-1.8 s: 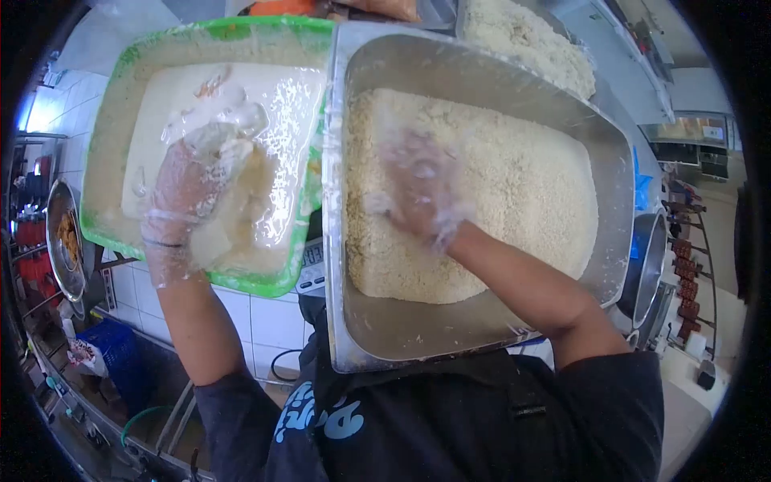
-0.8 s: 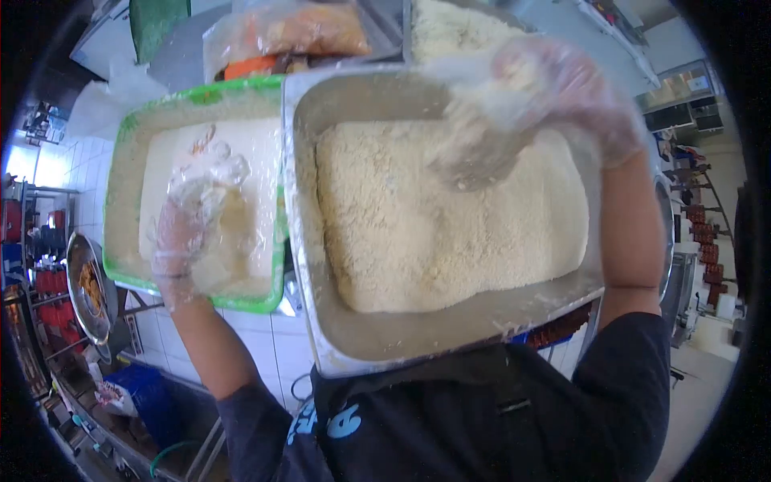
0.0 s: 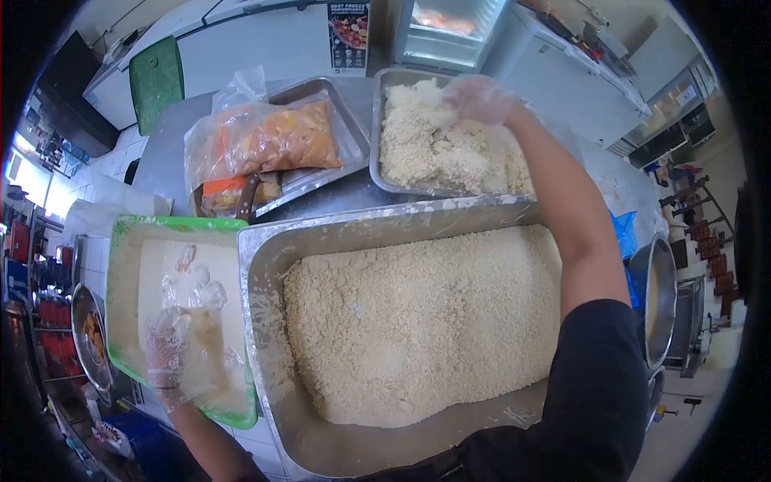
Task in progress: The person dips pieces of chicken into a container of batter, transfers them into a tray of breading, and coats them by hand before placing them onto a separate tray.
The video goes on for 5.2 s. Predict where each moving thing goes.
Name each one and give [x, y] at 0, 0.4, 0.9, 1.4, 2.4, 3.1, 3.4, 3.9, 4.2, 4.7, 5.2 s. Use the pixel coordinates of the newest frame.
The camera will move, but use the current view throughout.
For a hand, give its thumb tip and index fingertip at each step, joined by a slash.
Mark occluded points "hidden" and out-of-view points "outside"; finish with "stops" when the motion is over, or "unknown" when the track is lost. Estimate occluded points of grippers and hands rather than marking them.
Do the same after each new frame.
chicken piece: hidden hidden [185, 358] [188, 335] [140, 326] [174, 310] [180, 320] [197, 355] [192, 372] [216, 362] [206, 370]
left hand: [178, 331]/[171, 314] [172, 329]/[156, 297] [189, 359]/[182, 356] [193, 339]/[183, 333] [149, 318]/[148, 306] [169, 320]/[161, 301] [175, 316]/[173, 299] [187, 356]/[183, 345] [188, 370]/[193, 359] [204, 368]/[204, 362] [217, 363]/[204, 351]
right hand: [454, 111]/[445, 90] [563, 205]/[570, 158] [494, 393]/[556, 276] [503, 368]/[550, 273] [517, 361]/[551, 285] [516, 358]/[546, 285] [516, 364]/[540, 292] [512, 364]/[537, 294] [513, 362]/[535, 294] [516, 361]/[536, 301] [513, 367]/[532, 308]

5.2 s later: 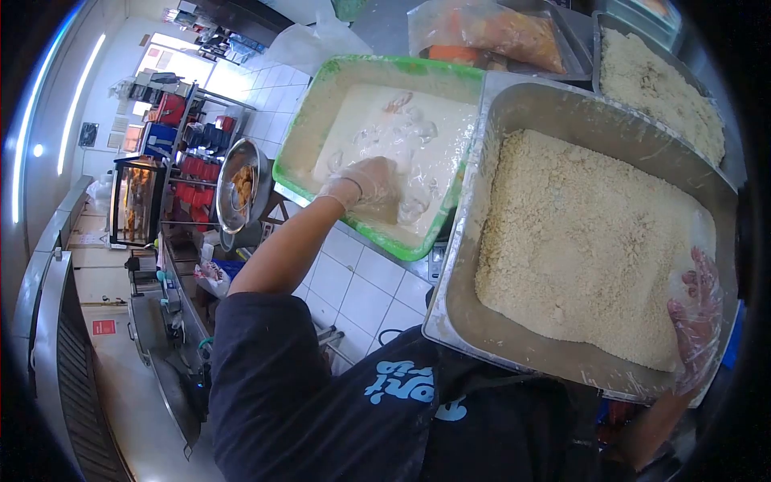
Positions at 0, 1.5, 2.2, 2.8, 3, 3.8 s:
chicken piece: [383, 202] [361, 176] [340, 166] [308, 157] [304, 135] [458, 100]
left hand: [401, 197]/[388, 186] [347, 160]/[332, 156] [335, 148]/[334, 147] [280, 123]/[271, 123] [295, 114]/[290, 110] [447, 147]/[441, 122]
right hand: [671, 302]/[698, 252] [674, 300]/[694, 256] [671, 302]/[692, 262] [676, 298]/[699, 256] [679, 299]/[698, 259] [699, 276]/[700, 249]

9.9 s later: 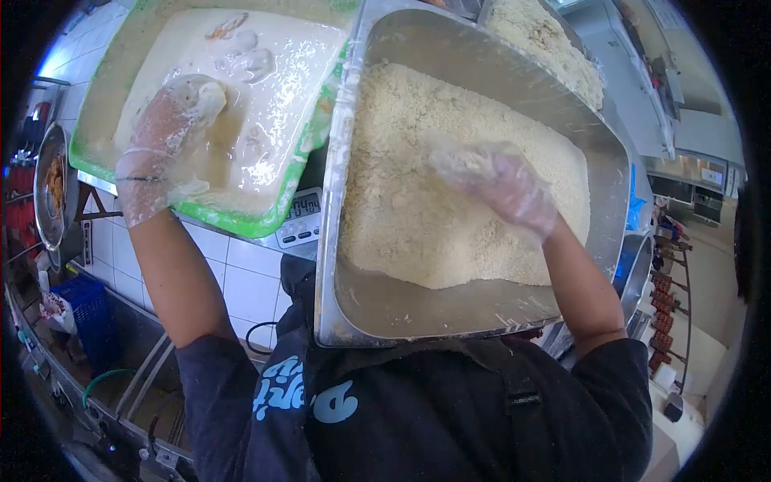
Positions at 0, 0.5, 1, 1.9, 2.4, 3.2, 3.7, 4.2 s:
chicken piece: hidden hidden hidden hidden hidden hidden [432, 189] [549, 157]
right hand: [455, 171]/[444, 152] [404, 181]/[415, 136] [441, 270]/[439, 251] [453, 237]/[445, 201] [402, 213]/[409, 158] [424, 180]/[418, 151] [453, 198]/[415, 167] [566, 178]/[549, 134]

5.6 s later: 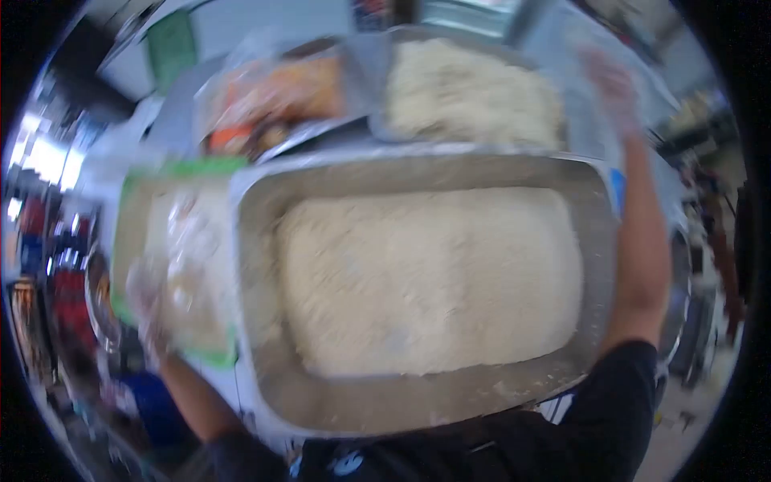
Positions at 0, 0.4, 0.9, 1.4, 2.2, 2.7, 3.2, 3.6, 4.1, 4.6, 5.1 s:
chicken piece: hidden hidden [244, 256] [184, 226] [192, 237] [156, 213] [181, 208] [146, 260] [179, 264] [140, 275] [160, 241]
left hand: [174, 277]/[167, 263] [170, 274]/[167, 256] [215, 280]/[209, 269] [145, 226]/[142, 213] [187, 236]/[185, 227] [149, 203]/[139, 202] [156, 201]/[156, 197] [120, 232]/[117, 235] [166, 241]/[163, 237] [101, 249]/[99, 249] [139, 250]/[131, 237]
right hand: [598, 74]/[587, 51] [522, 288]/[572, 200] [480, 317]/[519, 213] [497, 304]/[530, 210] [505, 299]/[529, 212] [519, 294]/[533, 216] [524, 302]/[533, 225] [523, 301]/[532, 225] [522, 298]/[535, 228] [508, 313]/[525, 226] [526, 304]/[539, 230]

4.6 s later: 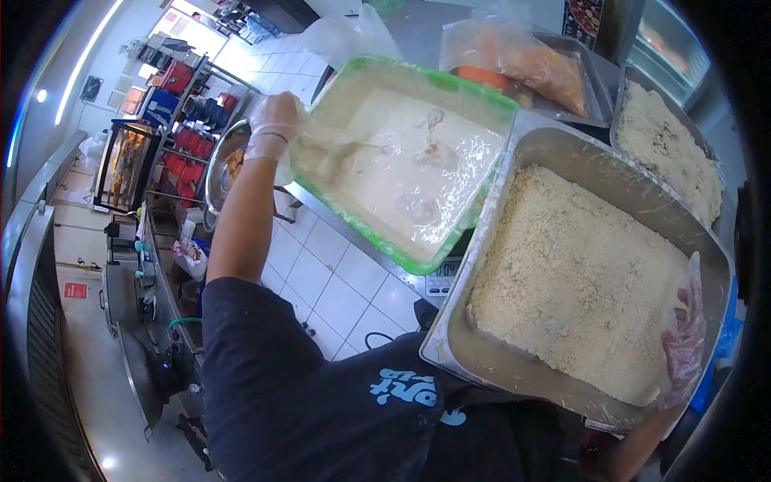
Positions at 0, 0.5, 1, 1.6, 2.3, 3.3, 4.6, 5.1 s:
chicken piece: [319, 154] [373, 131] [488, 105] [600, 280] [600, 280] hidden hidden hidden
left hand: [295, 109]/[290, 108] [375, 121]/[367, 105] [570, 172]/[584, 129] [564, 202]/[576, 170] [395, 149]/[387, 142] [395, 160]/[390, 147] [408, 169]/[404, 159] [410, 170]/[406, 160]
right hand: [669, 329]/[691, 274] [672, 334]/[692, 285] [692, 317]/[698, 293] [623, 347]/[622, 348] [599, 262]/[555, 274] [626, 250]/[603, 256] [519, 303]/[534, 253] [500, 319]/[504, 280]

